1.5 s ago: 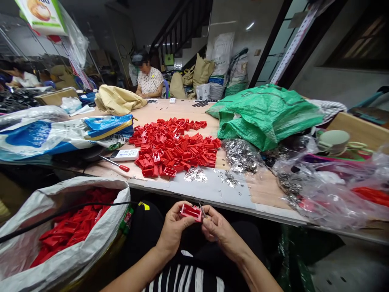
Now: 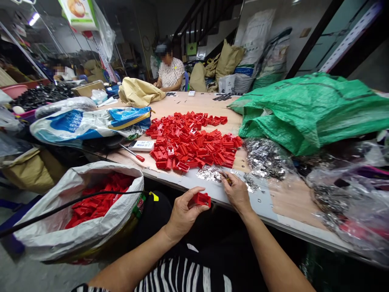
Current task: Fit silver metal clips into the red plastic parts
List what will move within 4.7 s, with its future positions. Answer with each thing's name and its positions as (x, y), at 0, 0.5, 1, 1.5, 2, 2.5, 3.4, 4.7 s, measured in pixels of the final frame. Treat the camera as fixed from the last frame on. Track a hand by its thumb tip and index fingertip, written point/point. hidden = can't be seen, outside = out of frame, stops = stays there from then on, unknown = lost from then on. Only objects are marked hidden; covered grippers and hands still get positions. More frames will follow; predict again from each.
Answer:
red plastic part: (202, 200) (200, 204) (199, 204) (197, 203) (198, 203) (196, 200) (199, 185) (200, 184)
small yellow-handled screwdriver: (227, 178) (226, 178) (227, 179) (228, 180) (230, 182) (212, 205) (217, 193) (210, 191)
small silver metal clip: hidden hidden hidden (221, 179) (219, 179) (203, 205) hidden hidden
left hand: (209, 206)/(205, 190) (206, 211)/(204, 198) (206, 213)/(199, 199) (203, 210)/(195, 196) (202, 211)/(199, 190) (196, 200)/(196, 184) (204, 191)/(205, 180) (205, 190)/(207, 179)
right hand: (223, 177)/(219, 172) (222, 177)/(220, 174) (222, 177)/(220, 175) (223, 178)/(220, 176) (221, 180)/(220, 180) (207, 206)/(204, 208) (216, 193)/(210, 188) (210, 192)/(205, 190)

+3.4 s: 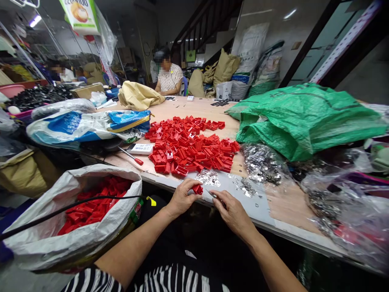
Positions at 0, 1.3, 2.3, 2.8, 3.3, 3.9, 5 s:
red plastic part: (198, 189) (199, 188) (200, 189) (199, 191) (196, 191) (196, 201) (195, 205)
small yellow-handled screwdriver: (215, 197) (208, 196) (208, 195) (207, 196) (216, 199) (205, 207) (206, 209)
left hand: (203, 196)/(204, 184) (203, 195)/(205, 183) (204, 196)/(206, 185) (203, 197)/(205, 186) (202, 197)/(201, 187) (193, 193)/(193, 194) (190, 194)/(196, 198)
right hand: (214, 198)/(208, 192) (209, 196)/(203, 194) (210, 195)/(206, 197) (208, 194)/(205, 196) (215, 200)/(212, 199) (205, 208)/(198, 191) (204, 208)/(195, 198)

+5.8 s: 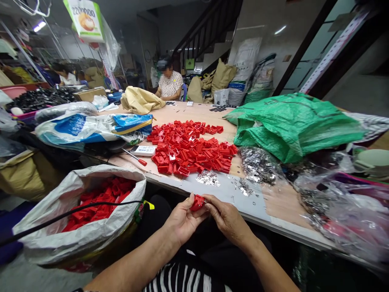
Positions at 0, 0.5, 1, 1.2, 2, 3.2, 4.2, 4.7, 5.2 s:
red plastic part: (198, 203) (198, 203) (193, 198) (195, 200) (195, 206) (190, 207) (190, 211) (188, 209) (188, 208)
small yellow-handled screwdriver: (208, 204) (208, 205) (210, 200) (207, 199) (208, 221) (198, 206) (199, 210) stops
left hand: (193, 193)/(199, 196) (194, 194)/(200, 197) (199, 200)/(189, 193) (204, 206)/(193, 195) (200, 210)/(198, 199) (191, 206)/(198, 197) (190, 210)/(200, 202) (188, 209)/(195, 200) (189, 209)/(194, 200)
right hand: (207, 205)/(198, 196) (207, 204)/(199, 200) (206, 202)/(205, 199) (206, 197)/(206, 205) (203, 201)/(197, 203) (200, 206)/(193, 203) (200, 209)/(198, 216) (198, 208)/(191, 211) (197, 207)/(192, 212)

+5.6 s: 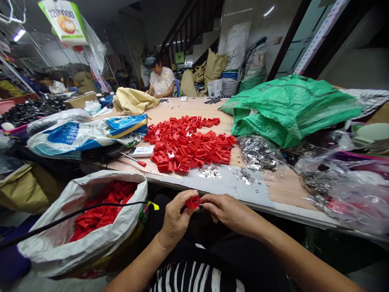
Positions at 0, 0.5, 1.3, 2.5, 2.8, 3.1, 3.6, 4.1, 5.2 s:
left hand: (196, 206)/(198, 194) (196, 206)/(199, 195) (196, 208)/(201, 197) (195, 206)/(199, 196) (197, 208)/(200, 197) (197, 208)/(201, 198) (198, 209)/(202, 198) (198, 209)/(204, 198) (202, 208)/(206, 197)
right hand: (204, 204)/(199, 208) (203, 204)/(199, 209) (204, 204)/(202, 212) (201, 204)/(199, 211) (203, 205)/(204, 213) (203, 205)/(205, 215) (205, 206)/(203, 212) (205, 206)/(204, 214) (204, 207)/(210, 210)

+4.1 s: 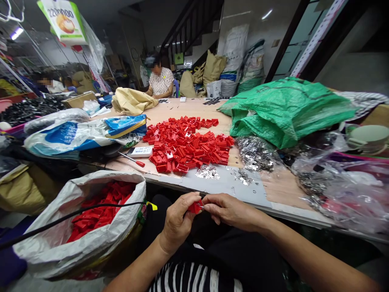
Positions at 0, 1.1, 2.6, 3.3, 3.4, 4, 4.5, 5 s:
right hand: (202, 205)/(202, 213) (202, 207)/(207, 210) (204, 208)/(205, 212) (204, 207)/(205, 212) (205, 207)/(206, 212) (208, 209)/(209, 214) stops

